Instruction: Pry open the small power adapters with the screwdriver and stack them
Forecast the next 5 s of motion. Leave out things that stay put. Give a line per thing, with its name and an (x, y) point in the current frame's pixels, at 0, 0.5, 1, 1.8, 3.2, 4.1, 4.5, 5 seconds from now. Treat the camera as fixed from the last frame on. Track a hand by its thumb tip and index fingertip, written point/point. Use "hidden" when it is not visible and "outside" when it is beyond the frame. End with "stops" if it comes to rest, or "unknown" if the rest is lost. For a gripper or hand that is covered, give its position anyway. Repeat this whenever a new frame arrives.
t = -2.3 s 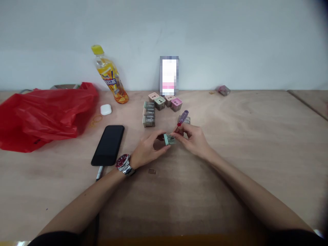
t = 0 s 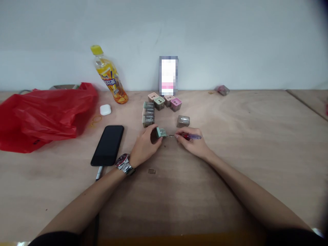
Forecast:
purple and red handled screwdriver: (187, 136) (187, 135) (188, 138) (184, 140) (179, 145) stops
left hand: (161, 137)/(159, 126) (161, 138)/(160, 125) (165, 142)/(168, 135) (165, 144)/(167, 139) (164, 141)/(168, 134) (164, 141)/(164, 128) (165, 142)/(163, 128) (164, 140)/(162, 126)
right hand: (178, 136)/(176, 138) (177, 136)/(176, 137) (176, 137)/(175, 139) (174, 139)/(172, 141) (174, 141)/(169, 140) (179, 140)/(171, 138) (179, 140)/(170, 139) (179, 141)/(167, 135)

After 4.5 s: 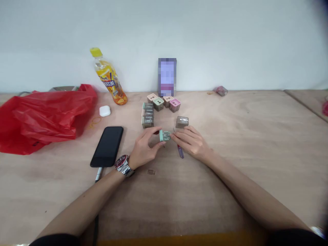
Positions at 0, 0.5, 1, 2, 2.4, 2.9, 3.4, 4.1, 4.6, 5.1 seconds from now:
purple and red handled screwdriver: (179, 146) (179, 146) (179, 146) (179, 146) (179, 146) (179, 146) (179, 146) (179, 146) (178, 151) (180, 139)
right hand: (178, 140)/(169, 139) (178, 141)/(167, 136) (181, 145)/(169, 134) (167, 96)/(169, 82) (175, 84)/(175, 75) (180, 144)/(177, 135) (176, 149)/(170, 140) (186, 143)/(177, 143) (179, 153)/(177, 152) (177, 141)/(179, 140)

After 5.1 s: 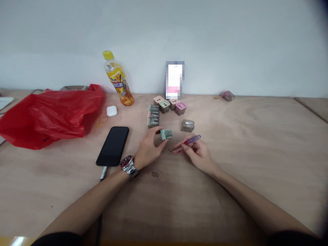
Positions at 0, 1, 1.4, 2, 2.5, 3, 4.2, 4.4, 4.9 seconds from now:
purple and red handled screwdriver: (187, 142) (198, 134) (196, 134) (196, 134) (195, 135) (188, 138) (185, 133) (186, 133) (183, 131)
mint green sharpener insert: (166, 134) (169, 137) (171, 139) stops
left hand: (166, 140)/(164, 128) (168, 143)/(168, 131) (170, 145)/(170, 134) stops
right hand: (183, 144)/(184, 144) (194, 135)/(195, 134) (193, 134)/(194, 133) (192, 135)/(193, 133) (191, 137)/(192, 135) (184, 141)/(183, 137) (176, 142)/(177, 140) (180, 140)/(175, 139) (179, 139)/(177, 139)

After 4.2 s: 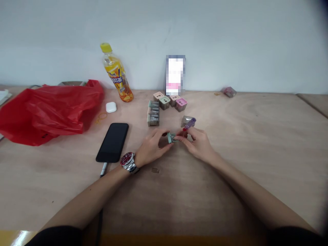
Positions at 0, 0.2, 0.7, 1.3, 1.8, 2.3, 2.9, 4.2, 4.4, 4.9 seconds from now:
purple and red handled screwdriver: (186, 129) (186, 129) (183, 127) (185, 129) (182, 128) (180, 129) (183, 128) (193, 127) (193, 126) (181, 139)
mint green sharpener insert: (172, 138) (172, 137) (172, 137) (172, 137) (171, 137) (172, 138) (172, 138) (171, 136) (170, 135) (167, 130)
left hand: (172, 144)/(171, 132) (171, 144)/(171, 132) (171, 144)/(171, 131) (171, 144)/(171, 132) (171, 144)/(171, 132) (172, 145)/(171, 133) (172, 144)/(171, 132) (171, 142)/(169, 131) (171, 141)/(169, 130) (167, 136)/(164, 124)
right hand: (177, 138)/(177, 137) (180, 136)/(176, 135) (180, 135)/(177, 136) (180, 137)/(176, 136) (177, 138)/(178, 137) (176, 138)/(179, 139) (178, 137)/(176, 138) (183, 136)/(181, 136) (184, 135)/(181, 136) (186, 155)/(193, 157)

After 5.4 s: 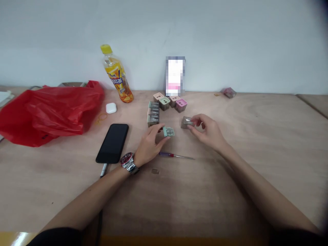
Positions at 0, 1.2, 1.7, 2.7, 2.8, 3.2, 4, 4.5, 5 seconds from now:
mint green sharpener insert: (169, 131) (171, 135) (171, 137) (171, 135) (172, 134) (171, 122) (163, 112) (162, 108) (162, 108)
smoky clear plastic cover: (188, 123) (177, 136) (177, 137) (177, 135) (179, 133) (177, 122) (167, 112) (166, 108) (166, 108)
left hand: (168, 137)/(166, 125) (172, 143)/(171, 128) (172, 145)/(173, 130) (173, 145)/(170, 127) (173, 145)/(169, 126) (170, 141)/(170, 131) (169, 141)/(171, 134) stops
right hand: (188, 129)/(190, 124) (178, 143)/(173, 130) (178, 144)/(172, 131) (178, 142)/(173, 129) (179, 140)/(174, 127) (177, 128)/(172, 117) (167, 118)/(165, 107) (166, 113)/(164, 104) (177, 107)/(179, 101)

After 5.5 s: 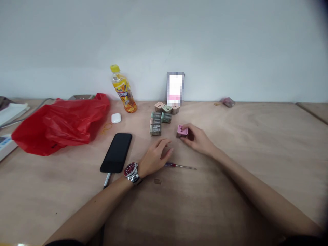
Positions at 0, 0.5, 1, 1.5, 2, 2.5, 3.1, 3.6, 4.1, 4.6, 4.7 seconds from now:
pink sharpener insert: (182, 129) (174, 145) (175, 147) (175, 149) (171, 144) (169, 142) (168, 140) (169, 136) stops
smoky clear plastic cover: (182, 135) (183, 145) (181, 147) (182, 148) (183, 144) (184, 145) (187, 141) (191, 138) (191, 133) (186, 138) (188, 136)
left hand: (171, 150)/(173, 142) (174, 153)/(175, 141) (175, 154)/(175, 142) (175, 156)/(175, 145) (169, 149)/(170, 139) (167, 147)/(168, 137) (166, 144)/(166, 134) (165, 144)/(166, 136) (161, 144)/(165, 139) stops
right hand: (183, 138)/(182, 130) (180, 153)/(184, 129) (179, 154)/(176, 141) (182, 152)/(175, 144) (181, 151)/(184, 138) (183, 151)/(182, 140) (186, 147)/(186, 136) (197, 136)/(189, 131) (194, 139)/(192, 128) (193, 141)/(190, 131) (194, 140)/(191, 127)

